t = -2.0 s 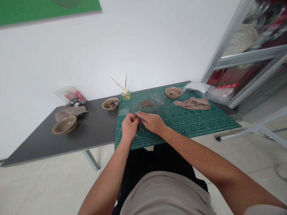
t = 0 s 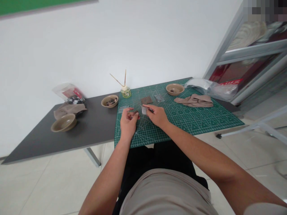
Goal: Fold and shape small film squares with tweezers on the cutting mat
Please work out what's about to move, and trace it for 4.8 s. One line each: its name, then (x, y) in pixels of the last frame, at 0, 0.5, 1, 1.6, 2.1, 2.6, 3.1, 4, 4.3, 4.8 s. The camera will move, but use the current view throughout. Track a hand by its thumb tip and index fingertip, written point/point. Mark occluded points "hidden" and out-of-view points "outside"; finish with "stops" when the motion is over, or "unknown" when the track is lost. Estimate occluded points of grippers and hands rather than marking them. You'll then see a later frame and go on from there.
small grey film square: (144, 110) (144, 111) (139, 114) (140, 114) (139, 113) (138, 114) (139, 115) (140, 113) (141, 113) (144, 109)
left hand: (138, 113)/(136, 111) (140, 114)/(139, 114) (138, 115)/(138, 117) (140, 115)/(139, 116) (139, 115)/(137, 117) (139, 116)/(138, 119) (139, 116)/(138, 117) (140, 115)/(137, 117) (139, 115)/(137, 116) (138, 114)/(135, 114)
right hand: (147, 110)/(142, 105) (145, 113)/(138, 108) (142, 118)/(135, 113) (143, 118)/(136, 113) (143, 118)/(135, 112) (143, 119)/(134, 114) (142, 118)/(135, 114) (144, 117)/(135, 110) (144, 117)/(136, 110) (147, 111)/(141, 105)

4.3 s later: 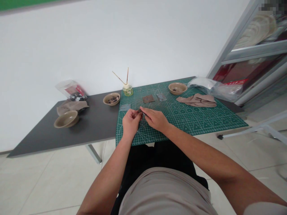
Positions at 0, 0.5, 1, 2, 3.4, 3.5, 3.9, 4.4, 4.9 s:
right hand: (146, 116)/(138, 108) (149, 109)/(143, 104) (149, 107)/(144, 104) (143, 113)/(141, 111) stops

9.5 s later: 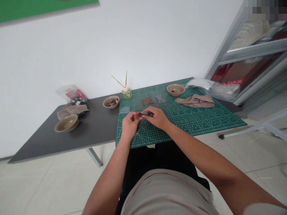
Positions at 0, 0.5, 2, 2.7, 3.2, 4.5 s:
small dark brown piece: (139, 114) (139, 114) (140, 115) (139, 114) (140, 114) (134, 111)
left hand: (142, 118)/(140, 114) (142, 118)/(140, 114) (142, 118)/(140, 115) (141, 118)/(139, 115) (141, 118)/(139, 114) (134, 111)/(134, 111)
right hand: (143, 116)/(142, 114) (143, 115)/(142, 115) (143, 116)/(141, 115) (142, 116)/(141, 115) (143, 115)/(141, 115) (143, 113)/(145, 103)

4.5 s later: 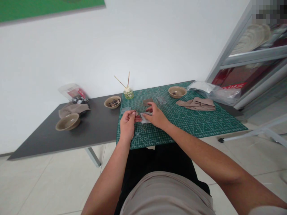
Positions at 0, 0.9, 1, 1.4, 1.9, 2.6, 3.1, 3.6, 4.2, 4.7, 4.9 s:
small dark brown piece: (135, 112) (153, 109) (153, 111) (153, 113) (148, 118) stops
left hand: (135, 112)/(135, 112) (137, 114)/(139, 114) (138, 115)/(140, 114) (148, 122)/(149, 120) (145, 122)/(147, 120) (145, 122)/(145, 116) (145, 122)/(145, 116) (144, 123)/(144, 118) stops
right hand: (144, 114)/(146, 104) (153, 111)/(151, 108) (155, 112)/(153, 109) (154, 115)/(151, 111) (148, 121)/(145, 118) (148, 122)/(146, 122) (148, 122)/(147, 122) (148, 122)/(148, 122) (146, 119)/(148, 119) (145, 120)/(147, 120) (145, 123)/(147, 123)

